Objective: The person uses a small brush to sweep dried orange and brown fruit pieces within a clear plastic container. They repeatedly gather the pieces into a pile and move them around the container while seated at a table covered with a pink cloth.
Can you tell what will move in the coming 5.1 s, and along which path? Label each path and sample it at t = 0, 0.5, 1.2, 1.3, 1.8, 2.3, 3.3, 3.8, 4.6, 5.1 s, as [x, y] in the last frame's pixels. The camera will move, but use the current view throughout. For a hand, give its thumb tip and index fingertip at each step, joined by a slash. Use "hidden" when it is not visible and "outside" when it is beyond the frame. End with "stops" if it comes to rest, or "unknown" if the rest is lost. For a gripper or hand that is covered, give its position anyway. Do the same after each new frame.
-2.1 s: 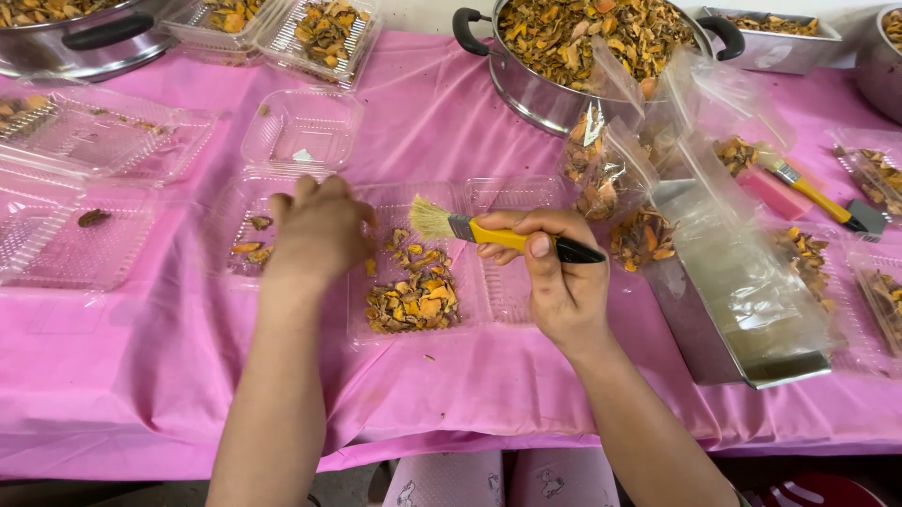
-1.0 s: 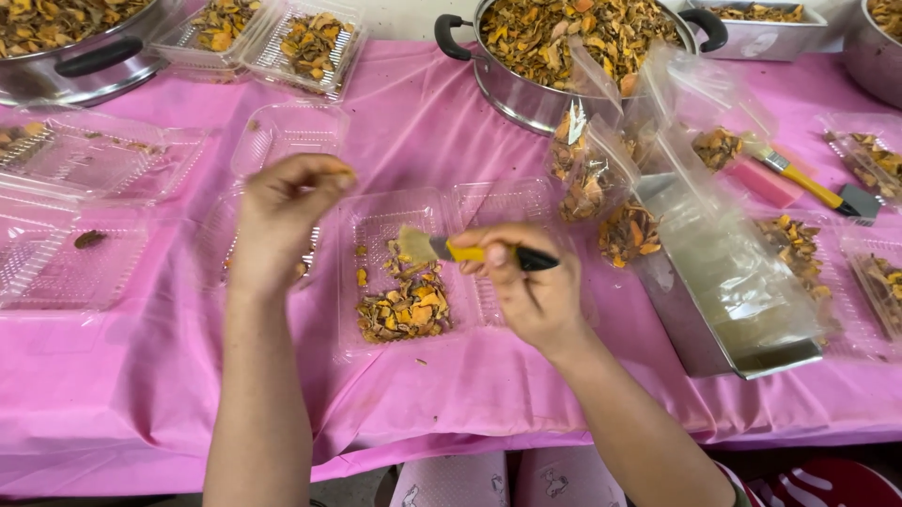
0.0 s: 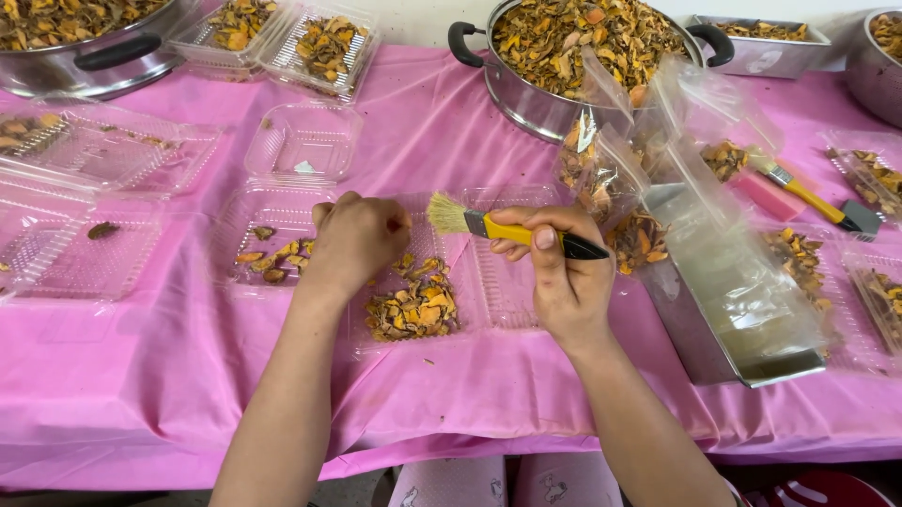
yellow-handled brush with black tip: [513, 231] [522, 219] [501, 240] [483, 251] [503, 233] [481, 262] [476, 248] [497, 237] [485, 255] [507, 243]
pale dried orange slice: [406, 221] [424, 206] [412, 187] [387, 174] hidden hidden hidden hidden hidden hidden
tiny dried fruit piece: hidden hidden hidden hidden hidden hidden hidden hidden [412, 216] [319, 185]
left hand: [405, 235]/[403, 235] [419, 220]/[423, 211] [415, 192]/[429, 179] [379, 178]/[393, 166] [398, 263]/[388, 255] [407, 193]/[420, 186] [403, 194]/[414, 194] [351, 239]/[349, 219] [415, 224]/[417, 209] [321, 192]/[316, 179]
right hand: [548, 230]/[531, 226] [564, 228]/[543, 218] [533, 240]/[514, 231] [509, 244]/[496, 242] [538, 225]/[521, 223] [497, 248]/[489, 253] [508, 252]/[491, 243] [532, 232]/[513, 228] [499, 252]/[490, 249] [542, 236]/[520, 234]

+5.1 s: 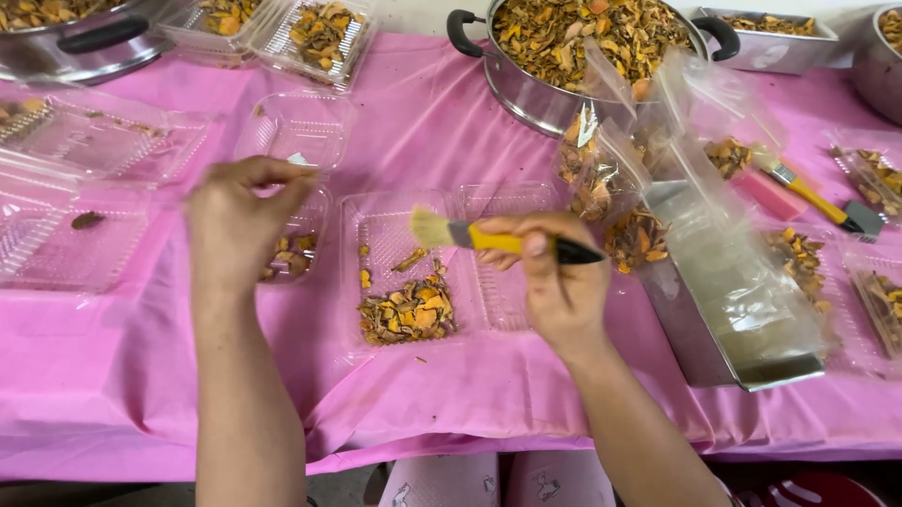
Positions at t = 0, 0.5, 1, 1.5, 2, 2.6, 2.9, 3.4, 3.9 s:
yellow-handled brush with black tip: [505, 241] [514, 230] [513, 229] [466, 260] [505, 238] [499, 235] [482, 252] [513, 227] [471, 245]
long thin dried slice: [409, 259] [411, 256] [396, 184] [369, 164] hidden hidden hidden hidden hidden
small yellow dried piece: hidden hidden [419, 253] [419, 253] [419, 253] [399, 188] [398, 191] hidden hidden
left hand: [315, 186]/[310, 173] [399, 263]/[390, 265] [394, 196]/[400, 190] [366, 179]/[380, 182] [401, 249]/[399, 237] [398, 186]/[405, 179] [393, 183]/[402, 182] [353, 250]/[351, 236] [388, 206]/[400, 201]
right hand: [540, 235]/[518, 232] [558, 228]/[538, 223] [554, 241]/[533, 223] [493, 250]/[478, 248] [558, 231]/[529, 227] [538, 233]/[516, 226] [540, 232]/[506, 234] [582, 214]/[548, 212] [496, 244]/[484, 242]

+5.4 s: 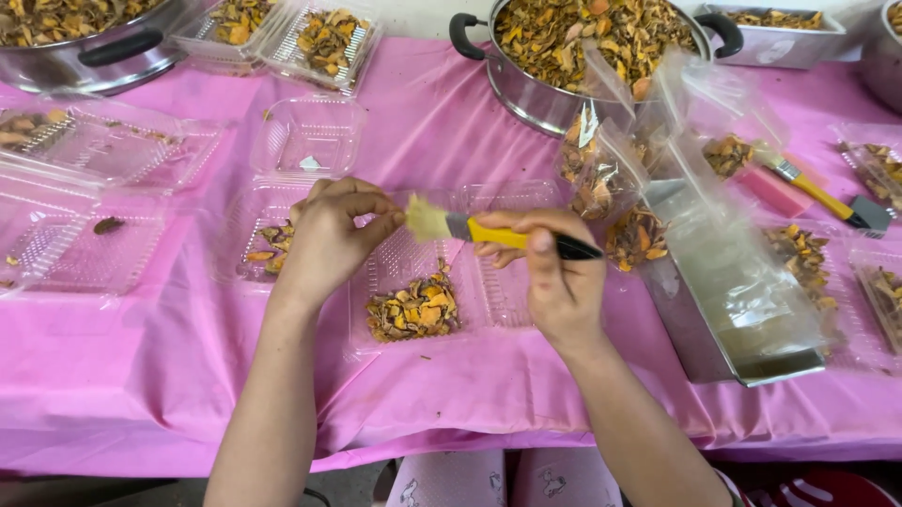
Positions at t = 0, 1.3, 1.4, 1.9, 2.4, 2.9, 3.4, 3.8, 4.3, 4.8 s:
yellow-handled brush with black tip: [502, 235] [510, 232] [512, 225] [475, 247] [457, 239] [488, 239] [516, 219] [526, 214] [537, 195] [486, 247]
long bright orange dried slice: hidden [432, 278] [429, 254] [401, 202] [394, 198] [323, 177] hidden hidden hidden hidden
large dried orange slice: hidden hidden hidden [428, 275] [428, 275] [428, 275] [428, 274] [428, 273] [396, 211] [389, 196]
left hand: [397, 218]/[396, 218] [431, 258]/[431, 261] [419, 244]/[418, 244] [382, 202]/[387, 204] [389, 202]/[393, 208] [295, 168]/[306, 171] [435, 277]/[417, 282] [426, 280]/[422, 275] [408, 205]/[418, 191] [384, 186]/[404, 180]
right hand: [545, 230]/[516, 226] [549, 222]/[525, 216] [568, 223]/[540, 210] [493, 245]/[484, 237] [475, 245]/[473, 237] [545, 215]/[515, 217] [583, 198]/[552, 198] [592, 194]/[563, 195] [601, 201]/[576, 193] [531, 226]/[508, 227]

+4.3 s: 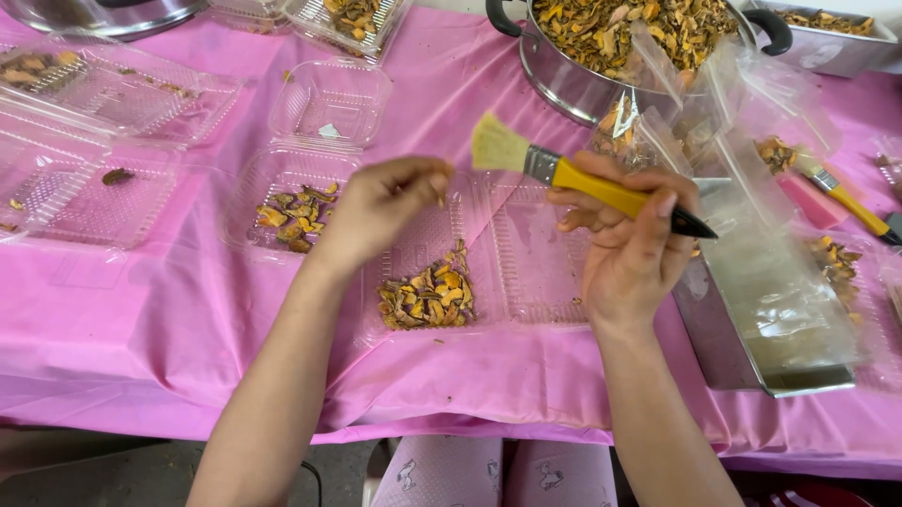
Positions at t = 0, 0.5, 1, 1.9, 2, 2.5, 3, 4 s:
yellow-handled brush with black tip: [589, 183] [526, 234] [516, 230] [551, 215] [556, 212] [497, 241] [524, 227] [529, 241]
large dried orange slice: [441, 186] [431, 170] [423, 154] hidden hidden hidden hidden hidden
small dried fruit piece: hidden hidden hidden hidden hidden [428, 179] [285, 138] hidden
left hand: [443, 183]/[452, 169] [417, 162]/[438, 157] [409, 160]/[436, 153] [422, 269]/[410, 277] [416, 241]/[413, 252] [422, 193]/[428, 137] [286, 144]/[284, 124] [431, 210]/[437, 208]
right hand: [661, 195]/[632, 185] [580, 215]/[550, 215] [554, 244]/[527, 231] [607, 205]/[584, 204] [617, 203]/[592, 202] [512, 238]/[503, 235] [567, 228]/[543, 219] [559, 242]/[538, 231]

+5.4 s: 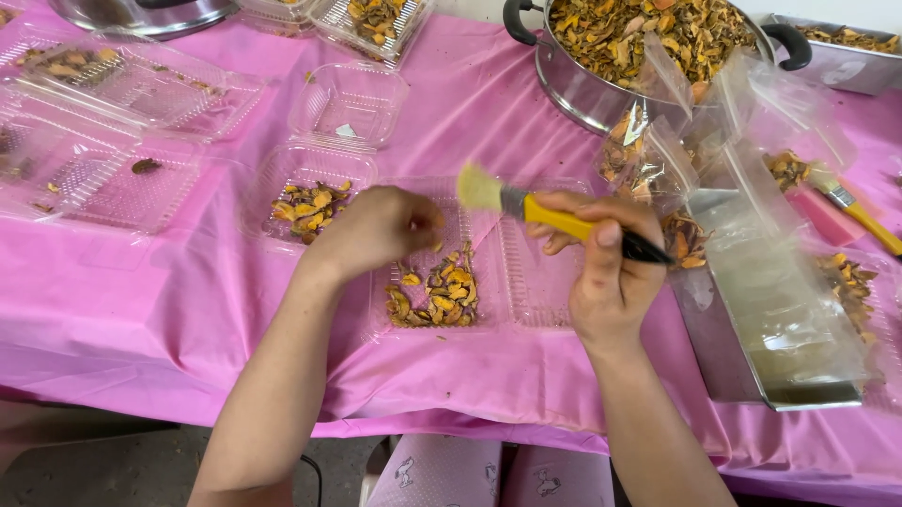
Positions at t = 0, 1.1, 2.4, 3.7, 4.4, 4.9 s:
yellow-handled brush with black tip: [561, 220] [503, 232] [532, 207] [519, 224] [540, 215] [550, 212]
dried orange slice: [437, 237] [428, 168] [444, 183] [361, 121] hidden hidden
dried yellow-orange slice: [410, 279] [410, 279] [410, 279] [410, 279] [424, 237] [433, 209]
left hand: [430, 240]/[437, 238] [424, 163]/[425, 130] [434, 187]/[440, 165] [359, 127]/[364, 125] [412, 267]/[408, 268] [427, 219]/[427, 221]
right hand: [613, 225]/[585, 215] [515, 249]/[508, 236] [568, 225]/[551, 214] [555, 230]/[530, 216] [583, 221]/[560, 211] [598, 218]/[575, 207]

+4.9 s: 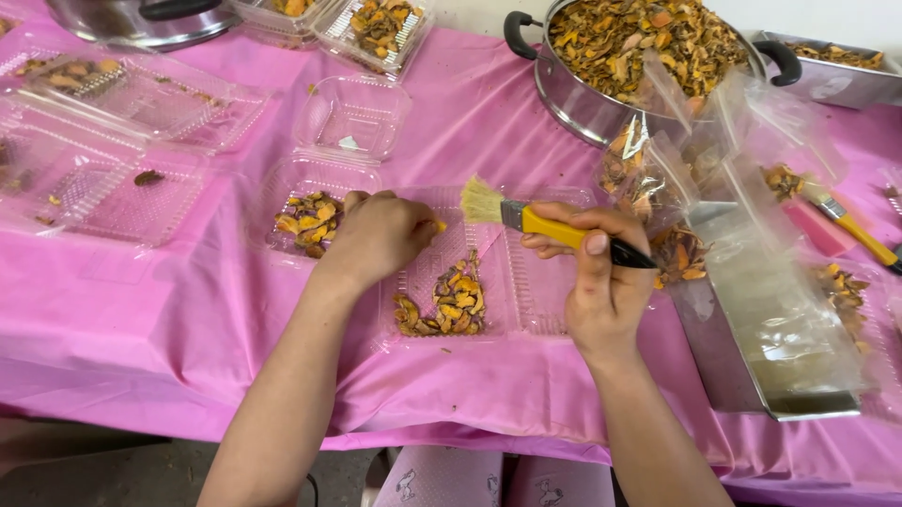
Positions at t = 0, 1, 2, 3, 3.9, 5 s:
yellow-handled brush with black tip: [555, 230] [544, 249] [527, 197] [547, 210] [538, 209] [537, 207]
dried yellow-orange slice: [438, 225] [442, 177] hidden hidden hidden hidden
small brownish dried piece: hidden hidden [435, 236] [438, 186] hidden hidden
left hand: [429, 233]/[429, 234] [441, 182]/[444, 165] [354, 198]/[352, 176] [438, 188]/[443, 178] [406, 211]/[407, 198] [338, 189]/[339, 186]
right hand: [604, 236]/[579, 224] [587, 247]/[560, 237] [574, 165]/[547, 170] [594, 213]/[569, 200] [566, 200]/[548, 202] [578, 194]/[550, 197]

